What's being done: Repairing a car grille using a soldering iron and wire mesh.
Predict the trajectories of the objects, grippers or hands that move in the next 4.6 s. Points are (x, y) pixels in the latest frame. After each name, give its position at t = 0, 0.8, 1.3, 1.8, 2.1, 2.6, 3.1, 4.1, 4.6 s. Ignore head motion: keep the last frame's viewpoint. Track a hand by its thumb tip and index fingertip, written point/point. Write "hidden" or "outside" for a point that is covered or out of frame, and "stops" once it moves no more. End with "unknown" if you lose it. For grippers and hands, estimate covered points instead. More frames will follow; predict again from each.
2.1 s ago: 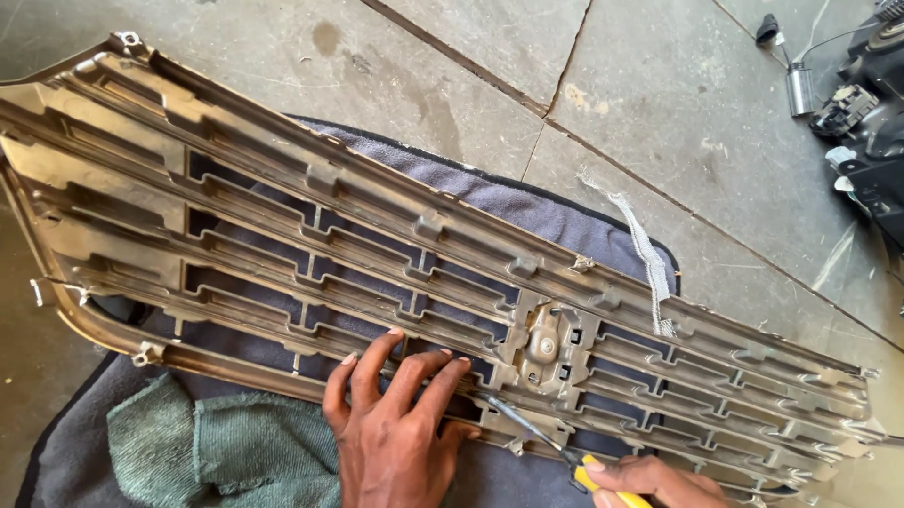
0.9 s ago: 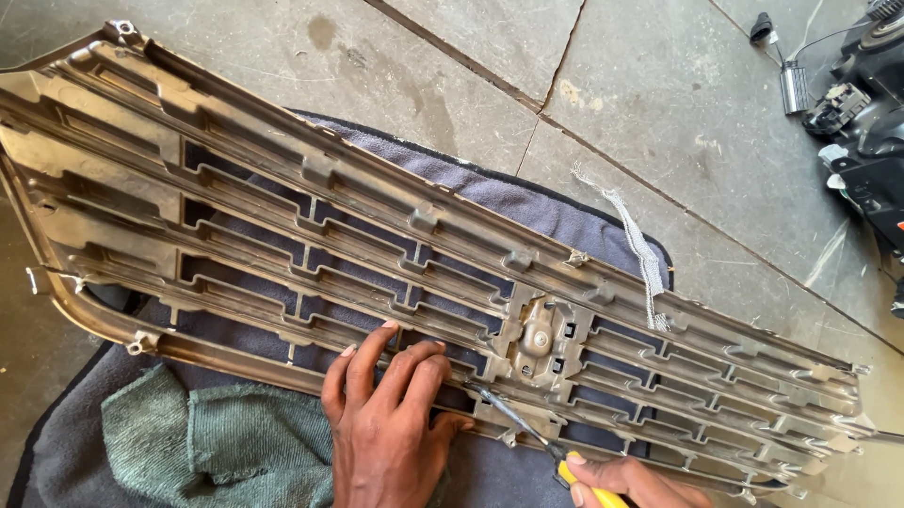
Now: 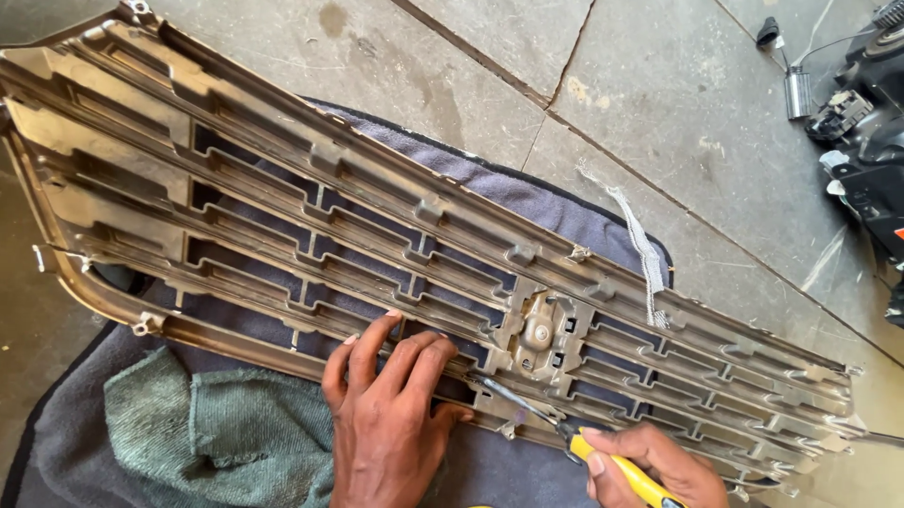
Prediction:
yellow-handled soldering iron: (583, 446) (586, 437) (583, 438) (588, 443) (593, 442) (589, 443) (599, 442) (606, 433) (625, 426)
left hand: (459, 418)/(452, 337) (461, 413)/(450, 376) (467, 412)/(448, 379) (463, 412)/(450, 376) (461, 411)/(450, 377) (460, 410)/(451, 375) (464, 413)/(451, 377) (462, 411)/(448, 381) (472, 403)/(462, 373)
right hand: (600, 453)/(598, 443) (599, 453)/(593, 434) (598, 453)/(593, 433) (604, 456)/(600, 436) (607, 457)/(603, 438) (606, 458)/(601, 438) (615, 459)/(609, 438) (619, 440)/(615, 427) (646, 435)/(634, 420)

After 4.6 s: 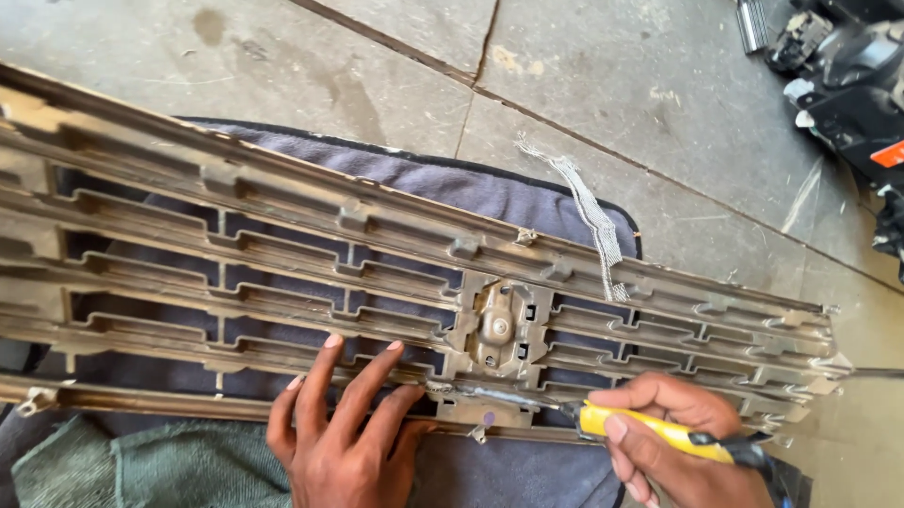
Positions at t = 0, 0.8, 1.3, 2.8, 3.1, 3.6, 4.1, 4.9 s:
yellow-handled soldering iron: (596, 419) (595, 386) (534, 369) (521, 325) (487, 329) (435, 315) (501, 314) (512, 316)
left hand: (430, 426)/(414, 397) (435, 419)/(429, 389) (436, 422)/(390, 345) (434, 430)/(400, 357) (436, 426)/(395, 353) (430, 426)/(384, 356) stops
right hand: (617, 426)/(605, 410) (619, 372)/(599, 373) (551, 360)/(544, 355) (528, 285)/(522, 319) (479, 302)/(497, 326) (406, 328)/(443, 320) (492, 279)/(506, 317) (505, 280)/(506, 313)

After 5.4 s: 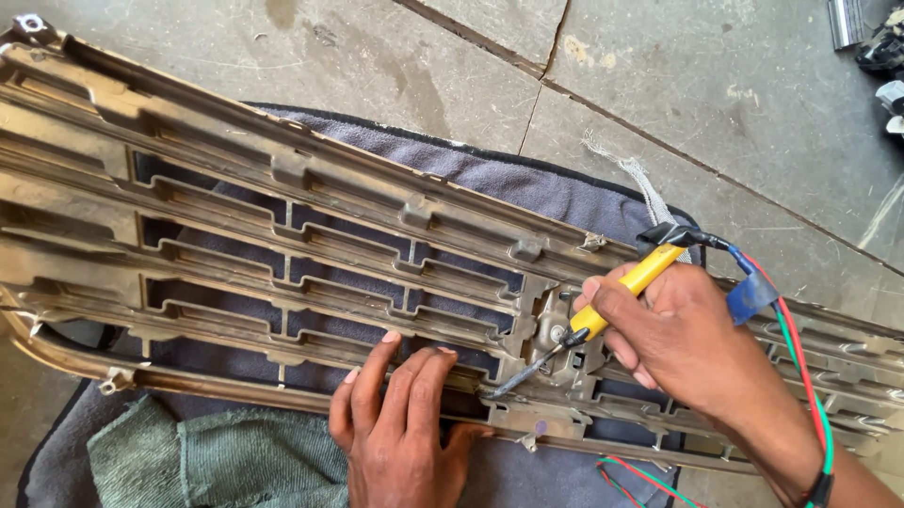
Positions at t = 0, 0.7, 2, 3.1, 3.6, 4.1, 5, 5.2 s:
yellow-handled soldering iron: (588, 323) (586, 323) (593, 322) (605, 324) stops
left hand: (480, 431)/(442, 354) (485, 429)/(442, 353) (485, 423)/(443, 356) (489, 407)/(439, 352) (485, 412)/(438, 351) (481, 420)/(437, 350) (488, 408)/(439, 352) (488, 406)/(438, 353)
right hand: (584, 283)/(594, 332) (581, 286)/(596, 330) (584, 282)/(591, 327) (594, 286)/(615, 338) (597, 287)/(612, 334) (614, 296)/(603, 321) (608, 293)/(613, 329) (612, 295)/(609, 321)

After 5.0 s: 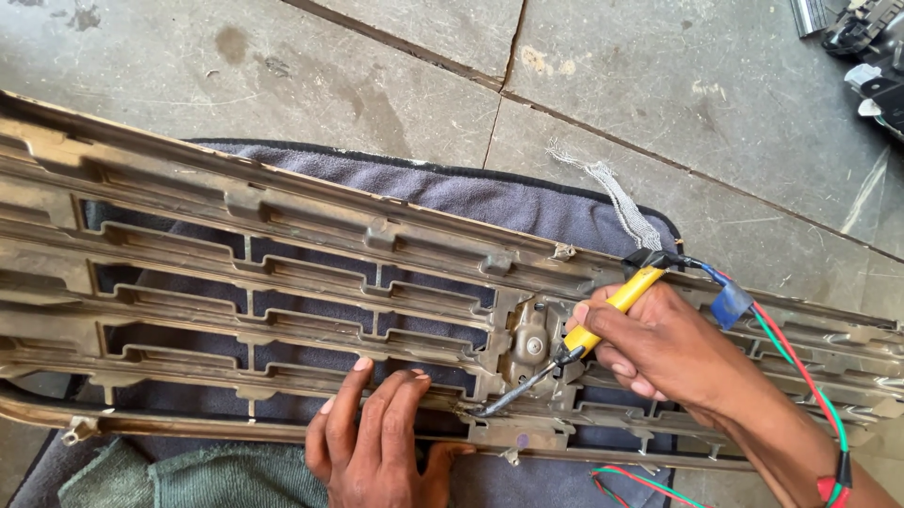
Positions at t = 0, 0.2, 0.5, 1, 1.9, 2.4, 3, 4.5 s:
yellow-handled soldering iron: (582, 339) (581, 339) (585, 338) (587, 335) (586, 332) (578, 332) (566, 326) hidden
right hand: (576, 308)/(584, 343) (580, 309)/(580, 335) (589, 310)/(582, 332) (582, 304)/(583, 334) (585, 308)/(588, 337) (587, 297)/(573, 323) (560, 299)/(567, 333) unknown

